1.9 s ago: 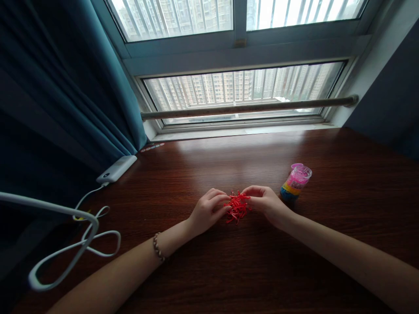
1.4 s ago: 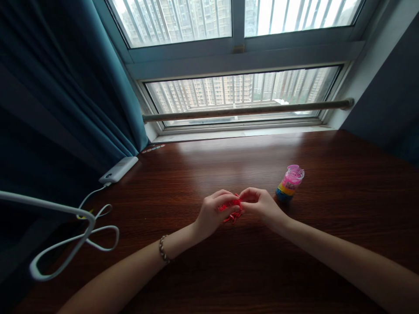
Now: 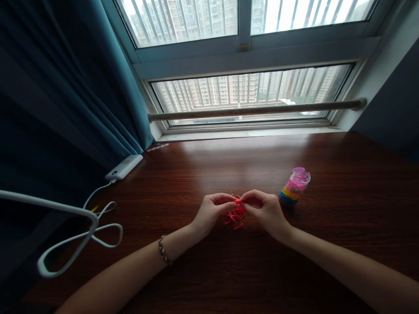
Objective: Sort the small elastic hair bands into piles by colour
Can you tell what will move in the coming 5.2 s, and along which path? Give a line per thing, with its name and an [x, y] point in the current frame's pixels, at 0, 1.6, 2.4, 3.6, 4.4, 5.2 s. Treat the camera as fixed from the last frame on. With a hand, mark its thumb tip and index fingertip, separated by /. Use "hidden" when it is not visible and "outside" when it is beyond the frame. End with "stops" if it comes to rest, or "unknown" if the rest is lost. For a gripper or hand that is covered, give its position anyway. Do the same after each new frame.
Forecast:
small bunch of red hair bands: [238, 201] hidden [304, 177] stops
left hand: [237, 205]/[237, 201] [226, 199]/[229, 197] [226, 213]/[224, 213] [232, 216]/[233, 216] [236, 228]/[237, 227] [238, 222]/[238, 218]

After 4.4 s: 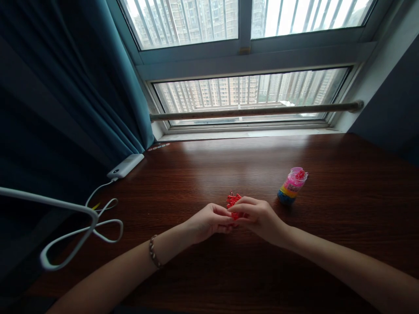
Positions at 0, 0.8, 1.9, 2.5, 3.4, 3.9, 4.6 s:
small bunch of red hair bands: [234, 215] [236, 211] [226, 196] [303, 169] [301, 173] [301, 177] [300, 179]
left hand: [235, 222]/[236, 222] [236, 217]/[237, 213] [224, 198]/[223, 196] [301, 168]/[303, 170] [302, 180]/[306, 167] [303, 180]/[305, 175] [254, 176]/[256, 176]
right hand: [236, 221]/[231, 216] [237, 216]/[238, 216] [237, 218]/[237, 222] [242, 216]/[241, 220] [241, 215]/[240, 219] [240, 215]/[240, 219] [244, 205]/[242, 209]

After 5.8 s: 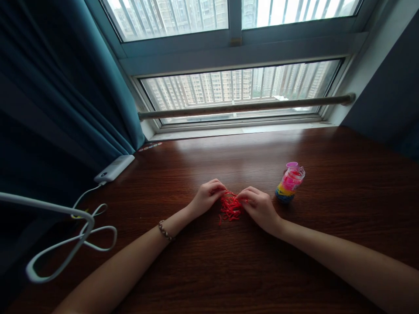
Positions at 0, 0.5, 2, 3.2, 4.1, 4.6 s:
small bunch of red hair bands: hidden hidden [235, 202] [236, 205] [297, 172] [297, 172]
left hand: [226, 192]/[228, 194] [226, 194]/[230, 193] [236, 205]/[236, 204] [235, 209]/[235, 203] [225, 195]/[227, 195] [226, 196]/[228, 196]
right hand: [242, 201]/[238, 203] [241, 200]/[236, 199] [238, 205]/[237, 207] [243, 202]/[242, 206] [303, 169]/[297, 173] [299, 171]/[286, 159]

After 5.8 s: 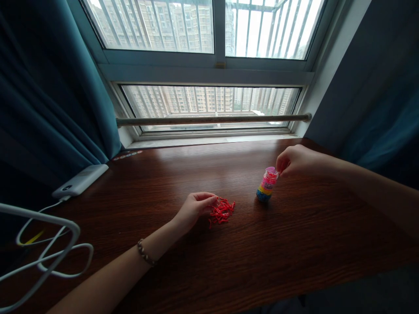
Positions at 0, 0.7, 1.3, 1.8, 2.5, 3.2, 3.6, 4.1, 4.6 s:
left hand: [217, 198]/[219, 199] [217, 198]/[219, 200] [214, 195]/[217, 196] [217, 205]/[217, 207] [216, 212]/[218, 212] [216, 201]/[216, 199] [222, 204]/[224, 202] [222, 204]/[225, 200] [221, 203]/[220, 202]
right hand: [282, 174]/[279, 174] [271, 174]/[269, 176] [272, 172]/[270, 175] [273, 170]/[274, 171] [219, 218]/[219, 211] [226, 199]/[225, 198] [222, 204]/[218, 205] [225, 202]/[221, 205] [225, 202]/[223, 203]

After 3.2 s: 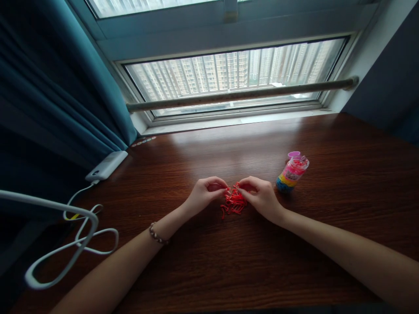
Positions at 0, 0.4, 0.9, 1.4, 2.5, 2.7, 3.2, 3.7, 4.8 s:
small bunch of red hair bands: hidden [231, 195] [234, 196] [234, 193] [233, 193] [234, 192] [231, 195] [232, 198] [301, 162]
left hand: [228, 192]/[229, 189] [235, 196]/[237, 193] [234, 196]/[239, 191] [234, 195]/[233, 193] [233, 194]/[234, 191] [233, 195]/[232, 194] [231, 193]/[237, 193] [233, 196]/[229, 190] [226, 214]/[224, 212]
right hand: [240, 190]/[238, 189] [235, 197]/[230, 198] [238, 194]/[233, 197] [238, 194]/[235, 195] [239, 197]/[240, 195] [241, 194]/[242, 193] [237, 196]/[238, 200] [238, 202]/[235, 205] [302, 163]/[299, 167]

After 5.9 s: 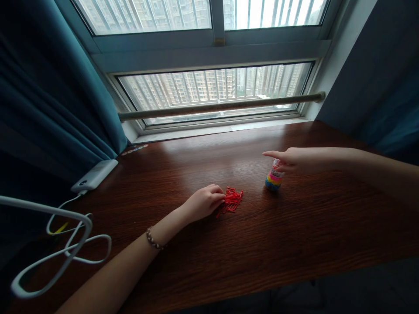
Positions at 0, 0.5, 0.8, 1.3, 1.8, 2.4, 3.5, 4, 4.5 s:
small bunch of red hair bands: hidden hidden hidden hidden [229, 193] [226, 198] [229, 198] [228, 196] [224, 175]
left hand: [225, 201]/[230, 201] [224, 204]/[228, 205] [224, 202]/[225, 204] [225, 196]/[227, 194] [229, 200]/[231, 195] [227, 197]/[231, 198] [229, 199]/[230, 200] [229, 198]/[227, 198] [223, 177]/[221, 174]
right hand: [277, 169]/[263, 156] [285, 165]/[268, 157] [285, 159]/[270, 153] [226, 197]/[221, 192] [233, 192]/[231, 192] [230, 200]/[226, 200] [231, 200]/[227, 199] [232, 200]/[229, 203] [283, 177]/[304, 151]

